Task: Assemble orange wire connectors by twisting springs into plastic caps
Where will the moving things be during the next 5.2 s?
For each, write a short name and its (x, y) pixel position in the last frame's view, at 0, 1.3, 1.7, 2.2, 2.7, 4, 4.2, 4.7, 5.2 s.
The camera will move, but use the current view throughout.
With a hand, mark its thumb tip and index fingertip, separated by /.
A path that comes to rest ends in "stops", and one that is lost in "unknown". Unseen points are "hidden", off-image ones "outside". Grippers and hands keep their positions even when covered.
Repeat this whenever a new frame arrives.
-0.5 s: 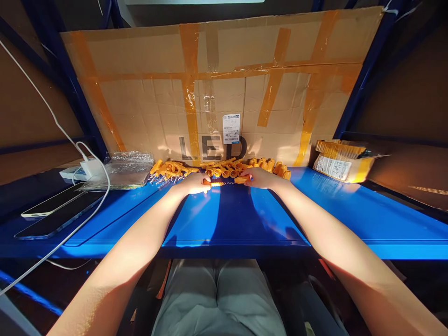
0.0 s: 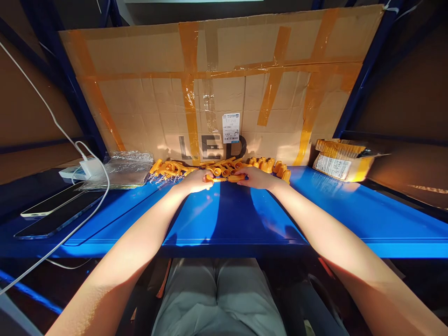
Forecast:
left hand: (209, 184)/(213, 181) (207, 186)/(210, 183) (209, 186)/(211, 182) (210, 186)/(212, 180) (209, 185)/(211, 179) (219, 182)/(213, 179) stops
right hand: (238, 183)/(234, 181) (235, 184)/(230, 176) (233, 172)/(236, 177) (232, 167)/(239, 184) (230, 177)/(237, 180) (229, 183)/(229, 178) (230, 183)/(232, 179) (229, 185)/(232, 183) (226, 183)/(229, 181)

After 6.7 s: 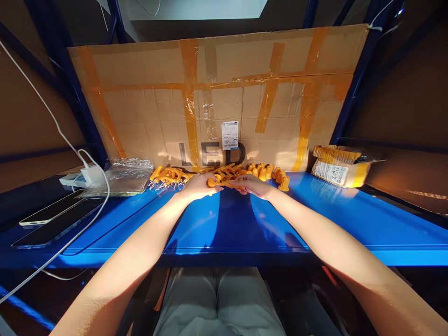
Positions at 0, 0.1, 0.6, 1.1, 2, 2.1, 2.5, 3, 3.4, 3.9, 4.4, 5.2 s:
orange stem with metal spiral: (218, 184) (218, 184) (230, 167) (221, 156) hidden hidden hidden hidden hidden hidden hidden hidden
orange plastic cap: (236, 185) (236, 185) (244, 169) (230, 160) (248, 150) (248, 150) hidden hidden hidden hidden hidden hidden
orange plastic cap: (283, 184) (283, 184) (283, 184) (283, 184) (283, 184) (283, 184) (283, 185) (278, 186) (261, 184) (255, 184) stops
left hand: (223, 188)/(216, 183) (222, 188)/(215, 183) (218, 183)/(216, 182) (214, 187)/(213, 191) (216, 189)/(213, 193) (216, 189)/(214, 193) (217, 190)/(214, 193) (216, 189)/(214, 191) (217, 190)/(215, 192) (212, 185)/(211, 187) (172, 186)/(169, 173) (181, 166)/(182, 158)
right hand: (228, 182)/(238, 190) (228, 182)/(236, 189) (242, 165)/(244, 164) (229, 162)/(225, 158) (249, 161)/(249, 161) (253, 163)/(254, 162) (283, 189)/(284, 183) (276, 193)/(278, 188) (258, 191)/(260, 185) (249, 187)/(252, 183) stops

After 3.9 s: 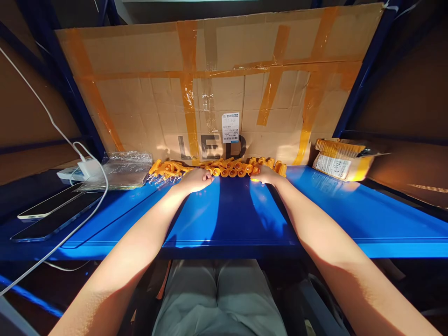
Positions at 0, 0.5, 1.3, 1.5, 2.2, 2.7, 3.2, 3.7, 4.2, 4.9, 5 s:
orange plastic cap: (255, 177) (254, 176) (255, 177) (254, 178) (234, 183) (229, 181) stops
orange stem with metal spiral: hidden hidden (179, 158) (194, 164) (210, 180) stops
left hand: (211, 179)/(210, 181) (171, 180)/(168, 167) (180, 159)/(181, 152) (193, 165)/(196, 161) (211, 182)/(211, 183) (209, 183)/(211, 183) (212, 185)/(209, 177) (209, 186)/(211, 185) stops
right hand: (249, 181)/(252, 177) (250, 180)/(252, 177) (249, 181)/(253, 176) (249, 183)/(252, 181) (243, 186)/(238, 184) (236, 185)/(234, 182) (233, 184)/(233, 181) (231, 183)/(228, 179) (230, 185)/(229, 176) (228, 182)/(234, 179) (228, 181)/(235, 181)

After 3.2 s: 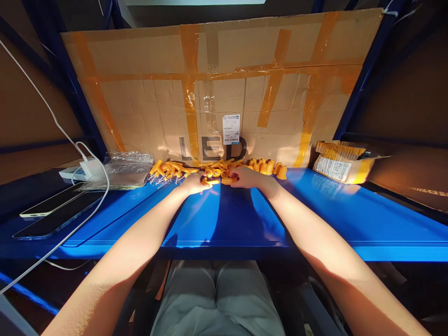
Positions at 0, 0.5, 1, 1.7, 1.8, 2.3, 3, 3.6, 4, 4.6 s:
orange plastic cap: (227, 180) (228, 180) (227, 178) (228, 180) (228, 180) (228, 179) (228, 180) (229, 181) (228, 181) (226, 168)
orange stem with metal spiral: (213, 182) (214, 182) (213, 180) (214, 181) (214, 181) (214, 181) (214, 180) (215, 181) (214, 181) (210, 169)
left hand: (212, 186)/(210, 178) (209, 187)/(212, 186) (207, 187)/(209, 185) (207, 187)/(209, 186) (207, 188)/(209, 186) (213, 185)/(210, 184) (216, 184)/(210, 183) (216, 185)/(210, 184) (207, 188)/(208, 185) (210, 176)/(207, 161)
right hand: (233, 186)/(233, 182) (232, 184)/(228, 180) (230, 186)/(229, 177) (228, 183)/(234, 180) (228, 182)/(235, 182) (228, 169)/(234, 185) (228, 183)/(234, 181) (227, 183)/(235, 186) (228, 184)/(235, 182) (230, 166)/(235, 163)

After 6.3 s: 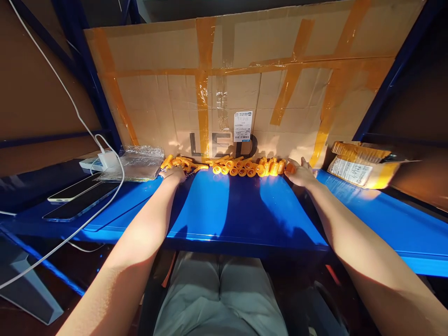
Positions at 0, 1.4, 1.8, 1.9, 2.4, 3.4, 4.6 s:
orange stem with metal spiral: hidden (203, 181) (215, 174) (215, 175) (214, 180) (224, 181) (227, 183)
orange plastic cap: (288, 169) (287, 166) (280, 163) (277, 162) (266, 169) (250, 179) (243, 180)
right hand: (284, 171)/(288, 160) (282, 166)/(283, 163) (278, 164)/(275, 159) (276, 165)/(272, 156) (266, 175)/(262, 167) (253, 184)/(246, 180) (241, 185)/(242, 179)

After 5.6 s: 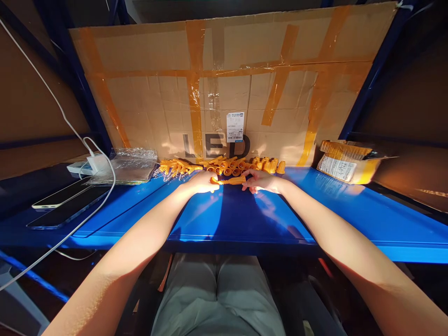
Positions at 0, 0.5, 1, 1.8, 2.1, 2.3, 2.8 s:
left hand: (215, 187)/(216, 186) (216, 187)/(216, 186) (221, 186)/(214, 189) stops
right hand: (237, 183)/(241, 179) (237, 171)/(244, 187) (236, 186)/(238, 181) (237, 176)/(246, 185) (238, 172)/(246, 186) (238, 171)/(247, 186) (237, 174)/(240, 180)

